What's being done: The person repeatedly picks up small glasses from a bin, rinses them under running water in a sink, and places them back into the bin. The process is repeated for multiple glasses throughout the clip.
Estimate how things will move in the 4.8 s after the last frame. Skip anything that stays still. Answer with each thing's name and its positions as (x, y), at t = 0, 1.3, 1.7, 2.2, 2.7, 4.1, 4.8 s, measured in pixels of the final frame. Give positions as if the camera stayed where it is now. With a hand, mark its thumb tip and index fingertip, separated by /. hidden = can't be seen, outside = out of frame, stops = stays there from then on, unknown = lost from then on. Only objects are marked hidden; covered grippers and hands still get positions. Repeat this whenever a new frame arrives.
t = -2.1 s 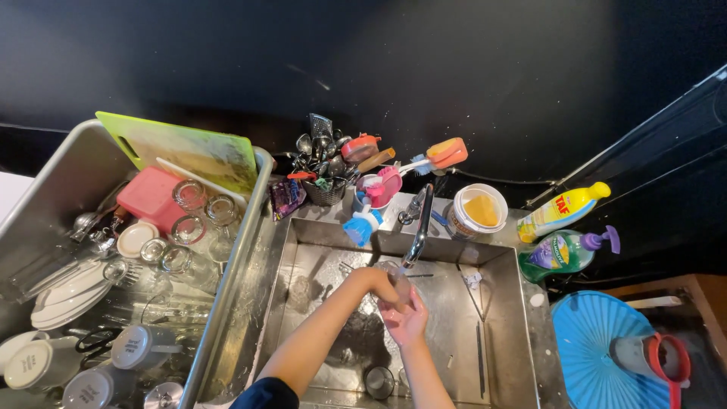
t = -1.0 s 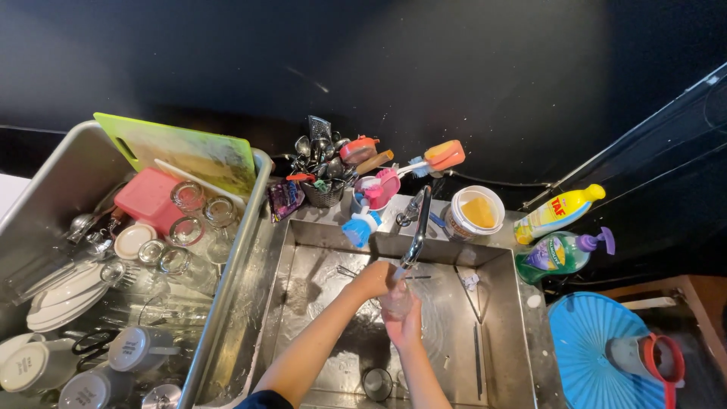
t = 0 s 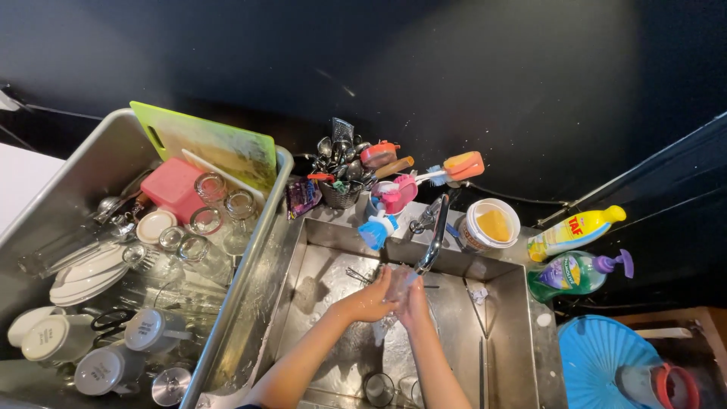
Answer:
clear drinking glass: (400, 287) (416, 276) (415, 270) (394, 278) (214, 277) (232, 266) (236, 254)
left hand: (400, 305)/(388, 270) (394, 292)/(404, 283) (317, 334)/(334, 291) (179, 357)/(190, 341) (187, 339)/(158, 308) (184, 337)/(149, 312) (185, 337)/(152, 312)
right hand: (399, 266)/(401, 273) (425, 270)/(408, 260) (427, 274)/(402, 266) (382, 264)/(416, 267) (187, 312)/(190, 257) (228, 294)/(221, 261) (209, 287)/(225, 244)

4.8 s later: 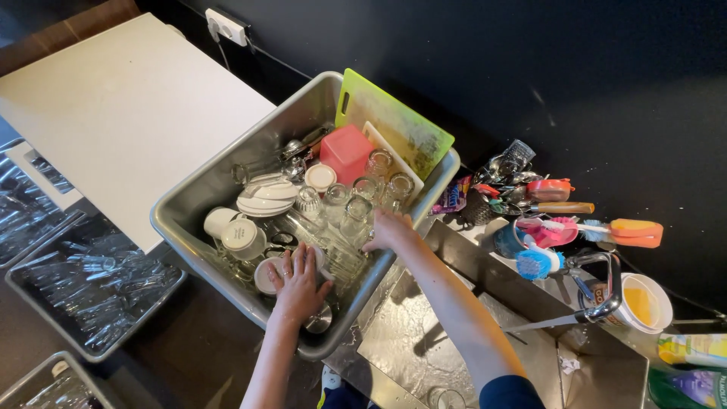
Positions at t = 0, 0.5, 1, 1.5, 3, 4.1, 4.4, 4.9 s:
short clear glass: (448, 400) (448, 400) (444, 397) (462, 349) (478, 319) (510, 324) (515, 325) (520, 345)
left hand: (333, 285)/(311, 251) (331, 284)/(307, 250) (328, 279)/(307, 248) (325, 275)/(308, 249) (326, 274)/(310, 251) (490, 300)/(486, 289) (511, 319)/(504, 313) (525, 331)/(515, 330)
right hand: (360, 251)/(379, 219) (530, 335)/(521, 330) (437, 403)/(448, 388) (453, 354)/(475, 343) (476, 306)/(494, 325) (493, 323)/(518, 312) (497, 333)/(525, 309) (548, 344)/(536, 342)

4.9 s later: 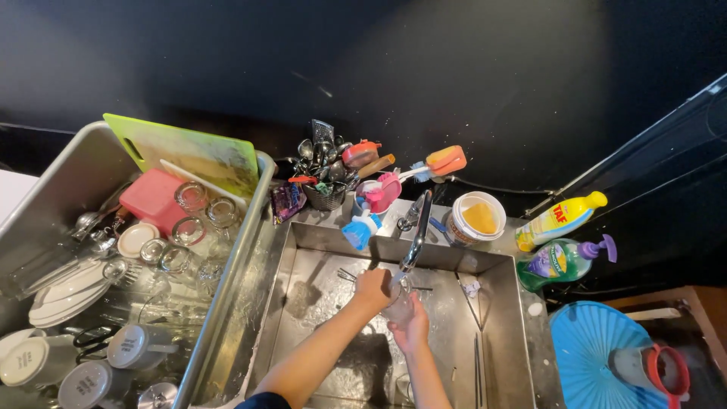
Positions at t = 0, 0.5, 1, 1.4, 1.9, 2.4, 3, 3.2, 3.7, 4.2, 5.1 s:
left hand: (394, 288)/(386, 291) (396, 279)/(393, 287) (393, 294)/(382, 295) (382, 270)/(397, 295) (404, 313)/(400, 316) (409, 307)/(404, 316) (404, 315)/(415, 317) (414, 284)/(402, 304) (405, 294)/(408, 295) (398, 287)/(397, 289) (374, 292)/(378, 297)
right hand: (412, 292)/(403, 295) (410, 302)/(396, 291) (412, 296)/(403, 295) (419, 288)/(417, 283) (407, 297)/(404, 295) (414, 302)/(399, 296) (415, 297)/(406, 293) (419, 298)/(402, 292) (417, 297)/(398, 281) (418, 296)/(408, 283) (402, 301)/(394, 293)

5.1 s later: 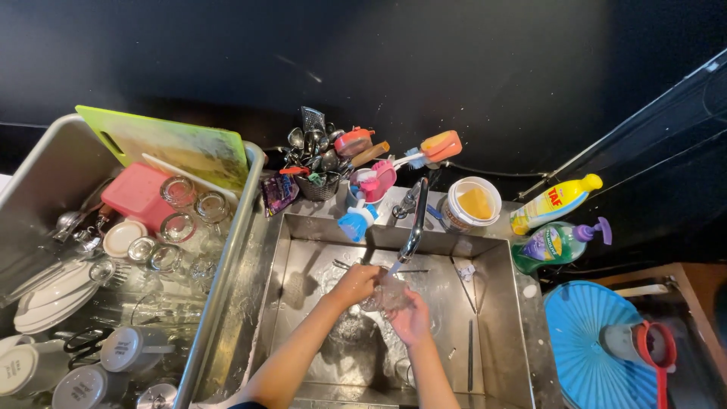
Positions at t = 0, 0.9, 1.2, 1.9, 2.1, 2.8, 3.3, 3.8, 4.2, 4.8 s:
short clear glass: (390, 294) (392, 280) (415, 278) (369, 267) (377, 259) (399, 285) (395, 284) (402, 298) (399, 292) (402, 288)
left hand: (372, 281)/(376, 286) (388, 255)/(380, 257) (424, 268)/(404, 264) (358, 258)/(356, 274) (360, 258)/(364, 265) (416, 317)/(409, 261) (392, 276)/(386, 267) (404, 276)/(407, 283) (404, 276)/(422, 262) (391, 276)/(389, 281)
right hand: (401, 289)/(392, 281) (400, 272)/(404, 262) (412, 266)/(428, 274) (369, 246)/(369, 242) (373, 264)/(381, 247) (409, 269)/(392, 271) (411, 273)/(399, 277) (426, 280)/(401, 289) (418, 278)/(391, 278) (410, 299)/(402, 294)

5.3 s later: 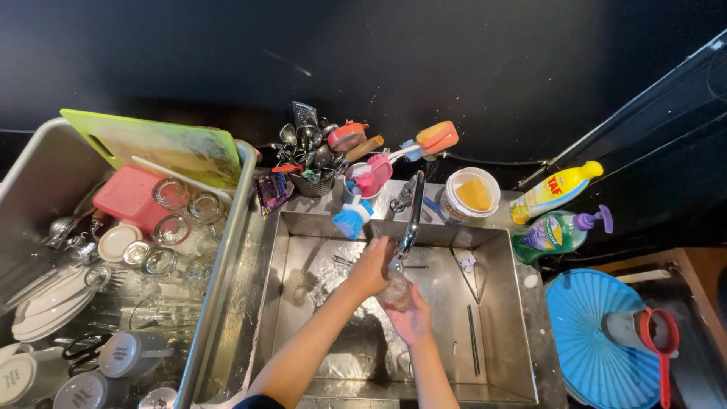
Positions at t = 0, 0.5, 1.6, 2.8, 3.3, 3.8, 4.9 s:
short clear glass: (394, 289) (380, 280) (398, 270) (56, 309) (86, 293) (87, 297) (93, 308)
tall clear glass: (407, 364) (407, 364) hidden hidden hidden hidden (359, 291)
left hand: (388, 270)/(394, 254) (363, 272)/(380, 260) (410, 283)/(410, 273) (98, 292)/(46, 301) (127, 290)/(71, 285) (147, 290)/(91, 287) (128, 297)/(76, 284)
right hand: (412, 281)/(392, 272) (393, 261)/(379, 258) (427, 264)/(405, 257) unknown

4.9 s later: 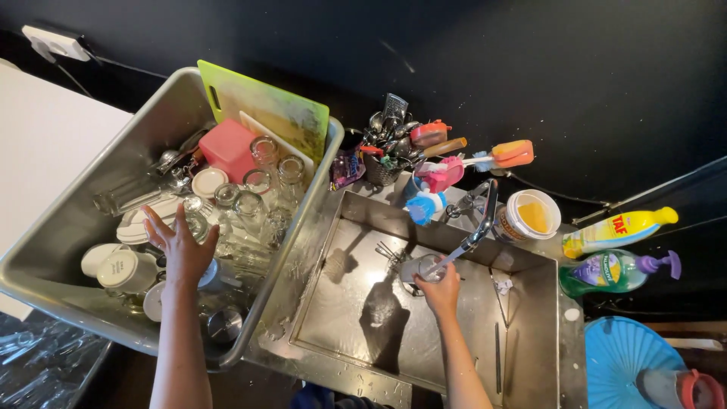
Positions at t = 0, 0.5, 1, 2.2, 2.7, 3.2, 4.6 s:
tall clear glass: (424, 272) (428, 272) (400, 280) (442, 276) (450, 295) (455, 284) (461, 288)
left hand: (219, 228)/(181, 206) (212, 224)/(202, 203) (227, 222)/(233, 210) (439, 266)/(434, 266) (456, 274)/(455, 278) (457, 263)/(446, 266) (445, 301)/(443, 291)
right hand: (412, 274)/(441, 257) (415, 275)/(447, 259) (421, 269)/(419, 265) (425, 282)/(457, 266) (465, 290)/(458, 287) (473, 294)/(466, 282) (476, 277)/(491, 271)

